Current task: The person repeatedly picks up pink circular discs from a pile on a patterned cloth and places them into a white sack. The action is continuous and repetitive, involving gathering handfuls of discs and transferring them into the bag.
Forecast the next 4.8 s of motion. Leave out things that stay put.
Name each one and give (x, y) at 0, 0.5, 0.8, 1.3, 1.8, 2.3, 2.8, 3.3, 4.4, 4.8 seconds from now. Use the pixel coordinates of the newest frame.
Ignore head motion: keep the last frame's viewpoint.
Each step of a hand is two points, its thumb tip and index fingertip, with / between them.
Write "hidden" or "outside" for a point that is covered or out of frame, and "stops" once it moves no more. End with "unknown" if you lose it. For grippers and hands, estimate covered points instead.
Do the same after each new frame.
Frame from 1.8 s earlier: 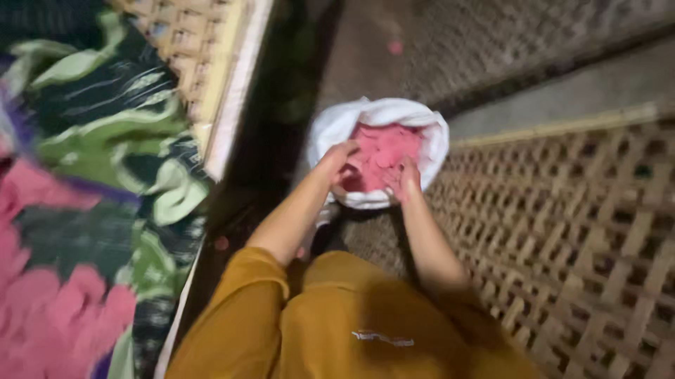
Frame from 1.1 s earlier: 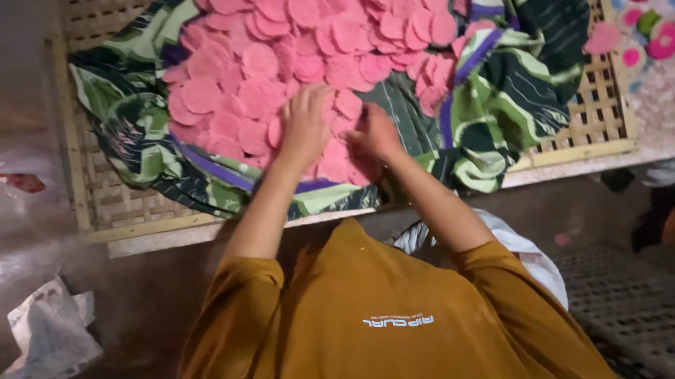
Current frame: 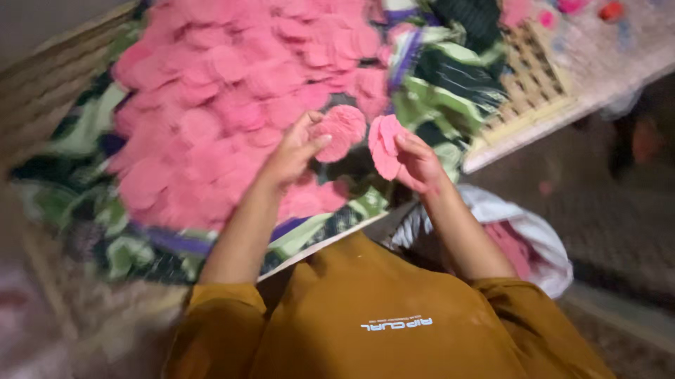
handful of pink discs: (341, 132) (496, 239) hidden hidden hidden hidden hidden hidden hidden hidden
handful of pink discs: (385, 145) (526, 258) hidden hidden hidden hidden hidden hidden hidden hidden
handful of pink discs: hidden hidden hidden hidden (290, 197) (282, 165) (480, 166) (535, 242) hidden hidden
handful of pink discs: hidden hidden hidden hidden (314, 182) (328, 196) (521, 184) (549, 267) hidden hidden
left hand: (331, 138)/(330, 122) (494, 235)/(498, 230) (523, 223)/(527, 215) (301, 203)/(287, 167) (297, 211)/(282, 183) (281, 182)/(279, 154) (478, 178)/(478, 149) (536, 246)/(538, 247) (261, 118)/(239, 83) (247, 106)/(233, 83)
right hand: (402, 137)/(380, 127) (532, 257)/(528, 247) (544, 241)/(545, 227) (340, 184)/(332, 166) (319, 185)/(317, 173) (338, 204)/(331, 180) (536, 190)/(523, 173) (558, 261)/(542, 252) (288, 125)/(270, 96) (324, 106)/(317, 81)

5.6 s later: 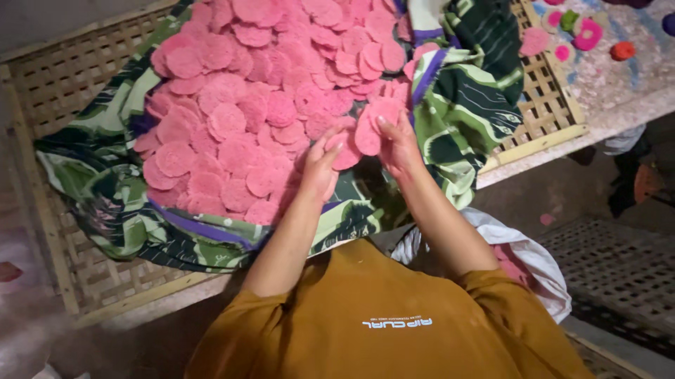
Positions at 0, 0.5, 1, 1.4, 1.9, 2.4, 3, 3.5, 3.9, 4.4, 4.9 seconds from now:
handful of pink discs: (343, 145) (499, 185) hidden hidden hidden hidden hidden hidden hidden hidden hidden
handful of pink discs: (378, 123) (552, 200) hidden hidden hidden hidden hidden hidden hidden hidden hidden
handful of pink discs: hidden hidden hidden hidden hidden hidden (420, 161) (460, 185) (490, 203) (226, 118) hidden
handful of pink discs: hidden hidden hidden hidden (346, 140) (344, 142) (461, 177) (538, 296) hidden hidden hidden
left hand: (341, 141)/(342, 125) (491, 184)/(506, 163) (537, 266)/(535, 266) (484, 174)/(493, 158) (321, 174)/(300, 133) (302, 146)/(293, 117) (432, 179)/(422, 143) (523, 261)/(529, 238) (499, 220)/(493, 188) (250, 125)/(208, 92) (226, 60)/(211, 42)
right hand: (377, 120)/(379, 100) (568, 201)/(557, 173) (557, 293)/(539, 283) (506, 183)/(500, 163) (344, 152)/(354, 126) (350, 156)/(353, 132) (490, 179)/(465, 168) (558, 299)/(544, 286) (564, 210)/(553, 192) (326, 59)/(326, 45) (242, 44)/(241, 18)

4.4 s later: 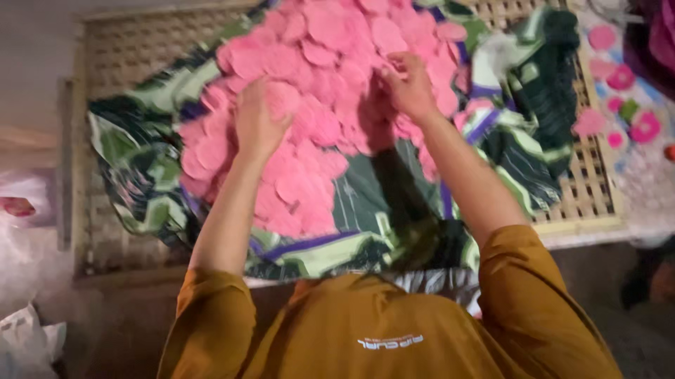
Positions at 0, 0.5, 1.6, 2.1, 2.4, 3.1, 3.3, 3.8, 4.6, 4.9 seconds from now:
handful of pink discs: hidden hidden (384, 117) (382, 131) (363, 141) hidden hidden hidden hidden hidden
handful of pink discs: hidden hidden (440, 152) (458, 162) (400, 174) (536, 357) hidden hidden hidden hidden
handful of pink discs: hidden hidden hidden hidden hidden hidden hidden hidden (513, 215) (553, 339)
handful of pink discs: hidden hidden hidden hidden hidden hidden hidden hidden (553, 246) (589, 376)
left hand: (300, 113)/(271, 72) (294, 48)/(285, 28) (389, 129)/(392, 89) (388, 143)/(384, 118) (372, 142)/(370, 125) (549, 329)/(553, 300) (503, 236)/(517, 209) (381, 162)/(393, 120) (513, 222)/(522, 198) (559, 331)/(564, 331)
right hand: (388, 70)/(391, 57) (313, 37)/(318, 13) (421, 157)/(452, 126) (460, 159)/(453, 154) (401, 176)/(405, 162) (554, 345)/(545, 336) (554, 325)/(557, 328) (401, 183)/(424, 144) (565, 257)/(564, 231) (599, 378)/(597, 361)

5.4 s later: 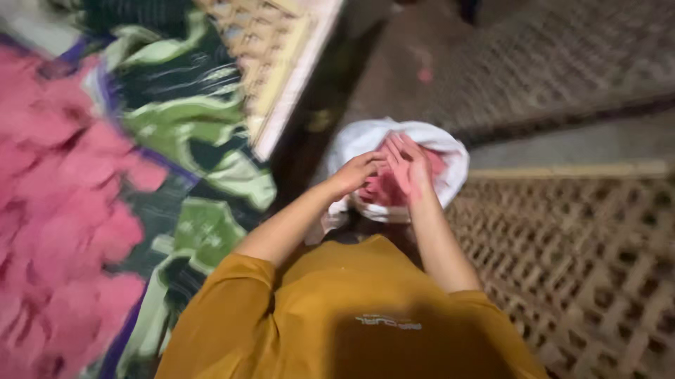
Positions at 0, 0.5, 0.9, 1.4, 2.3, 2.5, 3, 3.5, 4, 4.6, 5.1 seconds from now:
handful of pink discs: hidden hidden hidden (41, 224) (335, 142) (388, 166) hidden hidden hidden hidden hidden
handful of pink discs: hidden hidden (89, 191) (91, 171) (374, 144) (418, 175) hidden hidden hidden hidden hidden
handful of pink discs: hidden hidden hidden hidden hidden hidden hidden hidden (140, 213) (378, 183) hidden
handful of pink discs: hidden hidden hidden hidden hidden hidden hidden hidden (195, 180) (396, 188) hidden
left hand: (376, 161)/(383, 154) (103, 247)/(33, 241) (101, 246)/(51, 226) (41, 229)/(36, 216) (320, 142)/(319, 129) (385, 158)/(386, 155) (232, 163)/(221, 146) (150, 246)/(99, 236) (135, 217)/(129, 195) (379, 173)/(378, 174) (275, 167)/(278, 146)
right hand: (403, 144)/(397, 134) (107, 202)/(79, 173) (101, 198)/(80, 178) (91, 180)/(86, 166) (381, 143)/(376, 135) (423, 170)/(419, 163) (282, 153)/(274, 137) (123, 218)/(122, 195) (190, 179)/(188, 172) (409, 182)/(403, 183) (330, 153)/(318, 140)

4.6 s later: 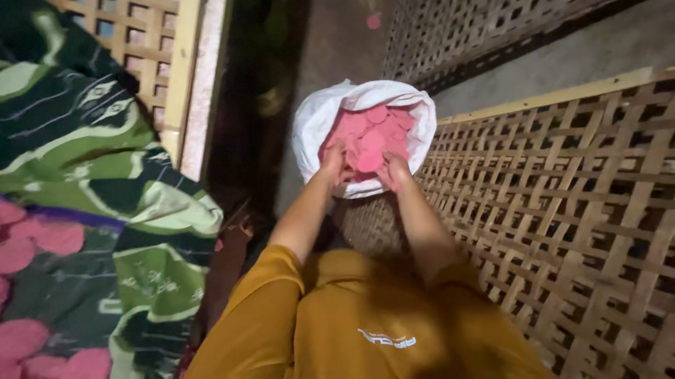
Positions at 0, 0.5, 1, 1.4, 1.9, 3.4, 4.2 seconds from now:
handful of pink discs: hidden hidden hidden hidden outside (189, 190) hidden
handful of pink discs: hidden hidden hidden (97, 284) (115, 275) hidden hidden
left hand: (347, 144)/(347, 144) (217, 181)/(212, 157) (119, 363)/outside (94, 369)/outside outside (175, 191)/(178, 181) (125, 299)/(76, 295)
right hand: (383, 144)/(377, 146) (274, 147)/(259, 135) (85, 337)/(52, 319) (102, 285)/(93, 276) (125, 275)/(108, 264) (255, 122)/(240, 103) (49, 241)/(19, 225)

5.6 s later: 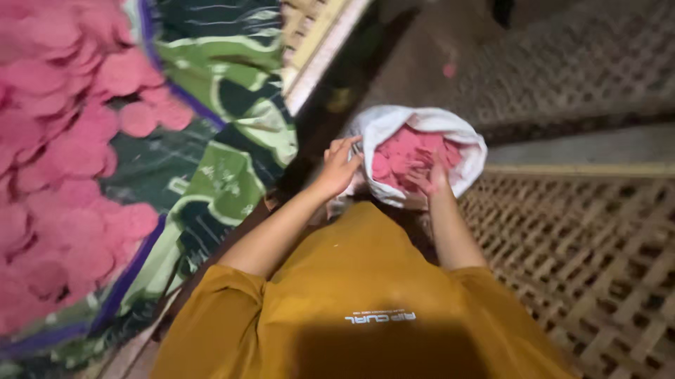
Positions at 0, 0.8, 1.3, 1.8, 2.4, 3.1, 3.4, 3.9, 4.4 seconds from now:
handful of pink discs: hidden hidden (106, 151) (114, 171) (397, 143) hidden hidden hidden hidden
handful of pink discs: hidden hidden (138, 217) (138, 217) (138, 217) (138, 217) (138, 217) (143, 209) (124, 191)
handful of pink discs: hidden hidden hidden hidden hidden (95, 163) (87, 160) (96, 139) (109, 159)
left hand: (360, 156)/(359, 137) (89, 229)/(38, 219) (72, 209)/(37, 195) (31, 212)/(6, 187) (328, 132)/(323, 108) (131, 227)/(55, 212) (129, 227)/(66, 206) (139, 225)/(99, 198) (107, 200)/(94, 185)
right hand: (431, 145)/(416, 150) (71, 190)/(31, 159) (111, 167)/(93, 145) (105, 176)/(100, 169) (404, 134)/(392, 133) (122, 159)/(93, 149) (101, 172)/(89, 157) (95, 148)/(90, 134) (104, 151)/(106, 154)

